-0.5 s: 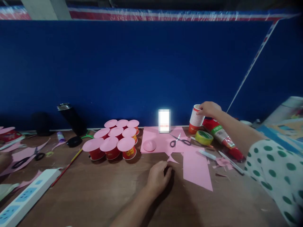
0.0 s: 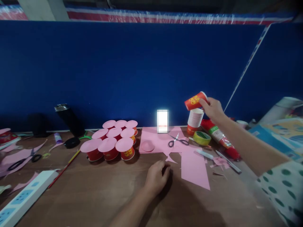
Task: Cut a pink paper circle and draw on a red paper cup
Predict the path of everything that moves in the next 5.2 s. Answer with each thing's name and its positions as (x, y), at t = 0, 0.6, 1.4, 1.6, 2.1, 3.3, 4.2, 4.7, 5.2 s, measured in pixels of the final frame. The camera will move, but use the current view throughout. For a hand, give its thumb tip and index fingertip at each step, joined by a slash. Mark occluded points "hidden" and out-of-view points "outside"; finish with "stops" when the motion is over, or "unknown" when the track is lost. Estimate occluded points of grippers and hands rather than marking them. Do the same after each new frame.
red paper cup: (196, 102) (157, 151) (155, 159) (156, 160) (159, 162) stops
left hand: (169, 168)/(171, 167) (155, 155)/(145, 146) (157, 156)/(149, 151) (160, 157)/(151, 150) (164, 160)/(155, 150) stops
right hand: (200, 99)/(199, 105) (164, 158)/(159, 162) (184, 147)/(182, 144) (185, 146)/(184, 146) (186, 145)/(184, 141) (203, 152)/(202, 149) (201, 148)/(198, 142) (219, 151)/(216, 149) (232, 158)/(231, 157)

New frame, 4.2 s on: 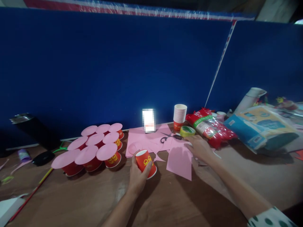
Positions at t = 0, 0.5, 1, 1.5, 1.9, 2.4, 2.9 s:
white marker pen: (215, 154) (215, 154) (215, 154) (207, 139) (168, 151) (158, 164) (158, 167)
left hand: (151, 160)/(141, 151) (150, 160)/(141, 152) (151, 160)/(141, 151) (151, 160)/(141, 152) (143, 158)/(139, 151) (131, 157)/(136, 154) (136, 156)/(138, 152)
right hand: (187, 143)/(184, 137) (203, 143)/(200, 142) (213, 148)/(213, 147) (210, 142)/(209, 140) (168, 152)/(165, 141) (162, 169)/(153, 163) (161, 172)/(151, 166)

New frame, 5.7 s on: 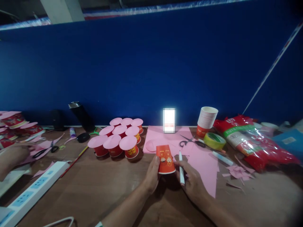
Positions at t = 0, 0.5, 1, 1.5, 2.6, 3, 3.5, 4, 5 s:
white marker pen: (181, 168) (181, 168) (185, 172) (190, 180) (186, 180) stops
right hand: (178, 172)/(174, 166) (177, 171)/(174, 164) (183, 176)/(178, 166) (184, 179)/(179, 171) (183, 181)/(177, 173) stops

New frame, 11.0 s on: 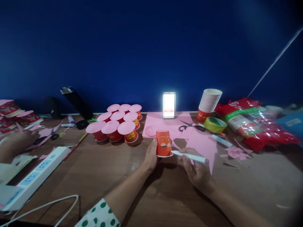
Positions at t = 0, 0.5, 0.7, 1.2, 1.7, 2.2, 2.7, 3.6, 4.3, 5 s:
white marker pen: (189, 156) (193, 155) (186, 162) (184, 162) (186, 160) (184, 161) (183, 161) (188, 156) (189, 156) (190, 160)
right hand: (184, 156)/(180, 154) (188, 154)/(183, 153) (183, 160)/(178, 156) (181, 160)/(176, 156) (182, 160)/(177, 157) (181, 162)/(174, 158) (179, 160)/(174, 158) (183, 155)/(179, 157) (184, 154)/(180, 155) (183, 159)/(179, 153)

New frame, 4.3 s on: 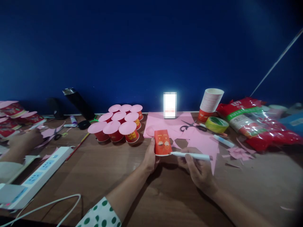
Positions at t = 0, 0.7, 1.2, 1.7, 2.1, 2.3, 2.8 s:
white marker pen: (190, 156) (191, 161) (186, 163) (185, 164) (187, 162) (187, 163) (189, 160)
right hand: (186, 154)/(181, 156) (184, 160)/(180, 153) (181, 162)/(176, 155) (180, 162)/(174, 157) (181, 159)/(177, 155) (181, 160)/(176, 157) (184, 158)/(179, 153)

